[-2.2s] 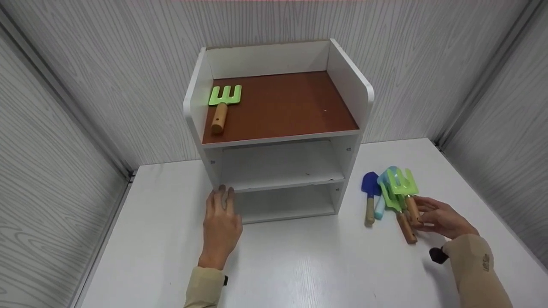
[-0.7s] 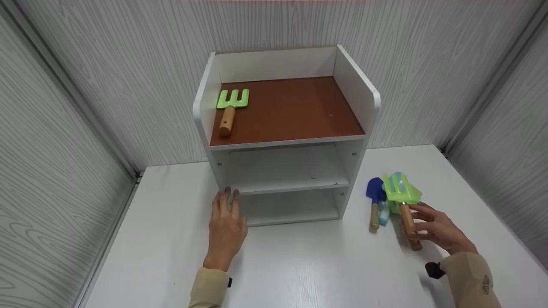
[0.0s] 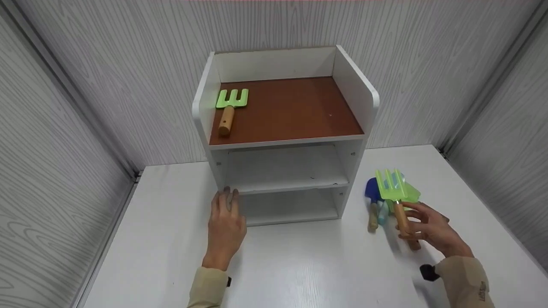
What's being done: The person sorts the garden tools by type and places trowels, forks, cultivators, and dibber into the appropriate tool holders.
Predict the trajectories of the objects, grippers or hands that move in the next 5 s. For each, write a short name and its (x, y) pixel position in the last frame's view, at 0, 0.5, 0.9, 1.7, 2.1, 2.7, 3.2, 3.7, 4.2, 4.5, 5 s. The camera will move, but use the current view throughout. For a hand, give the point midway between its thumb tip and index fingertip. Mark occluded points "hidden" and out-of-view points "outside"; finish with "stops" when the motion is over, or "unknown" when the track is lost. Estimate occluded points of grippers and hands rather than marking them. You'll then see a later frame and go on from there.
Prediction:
green garden fork with wooden handle: (397, 202) (394, 200) (389, 199) (386, 199) (384, 202) (375, 206) (365, 205) (351, 202) (340, 197) (335, 194) (329, 191)
right hand: (395, 210) (394, 212) (390, 209) (386, 209) (385, 212) (376, 216) (367, 215) (354, 211) (342, 207) (337, 205) (331, 202)

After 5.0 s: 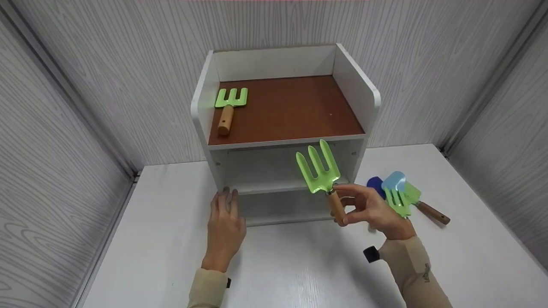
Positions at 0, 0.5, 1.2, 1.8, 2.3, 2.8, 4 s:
green garden fork with wooden handle: (330, 191) (321, 187) (314, 178) (303, 168) (297, 154) (294, 138) (278, 115)
right hand: (331, 202) (324, 200) (318, 193) (304, 185) (299, 171) (298, 154) (289, 119)

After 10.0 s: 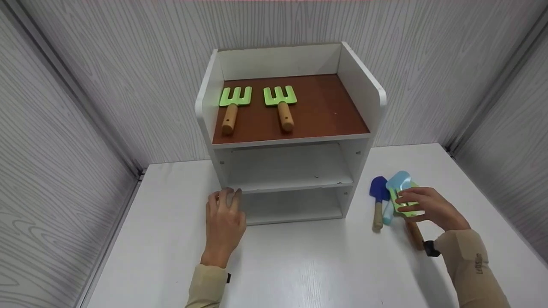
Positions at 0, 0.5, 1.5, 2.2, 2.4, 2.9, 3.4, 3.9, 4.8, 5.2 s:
green garden fork with wooden handle: (408, 218) (408, 218) (408, 218) (408, 218) (409, 218) (408, 218) (408, 215) (406, 212) (398, 206) (394, 204)
right hand: (393, 191) (403, 193) (411, 204) (414, 208) (411, 210) (407, 221) (412, 212) (405, 216) (396, 212) (394, 212)

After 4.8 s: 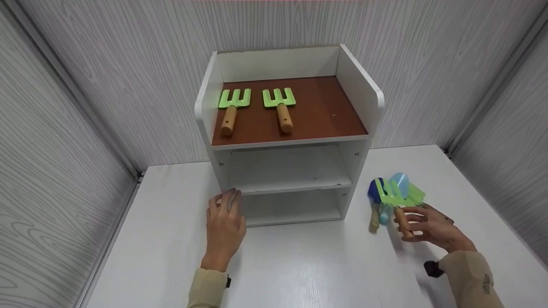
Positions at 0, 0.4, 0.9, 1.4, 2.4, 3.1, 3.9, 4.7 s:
green garden fork with wooden handle: (396, 207) (392, 205) (388, 203) (391, 202) (385, 206) (377, 204) (363, 193) (357, 195)
right hand: (395, 213) (392, 213) (389, 211) (391, 212) (387, 215) (376, 213) (364, 203) (358, 204)

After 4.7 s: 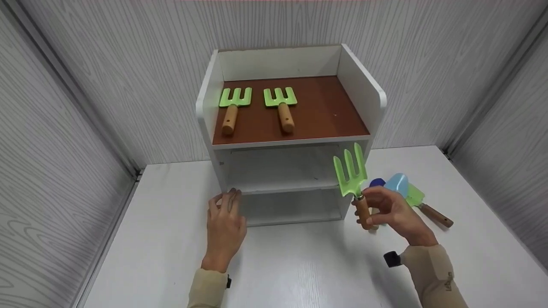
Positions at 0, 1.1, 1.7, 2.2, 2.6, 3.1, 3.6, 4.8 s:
green garden fork with wooden handle: (358, 196) (354, 172) (351, 148) (347, 134) (347, 127) (338, 113) (332, 103) (332, 103)
right hand: (358, 205) (356, 185) (356, 163) (356, 141) (358, 133) (347, 127) (342, 119) (370, 167)

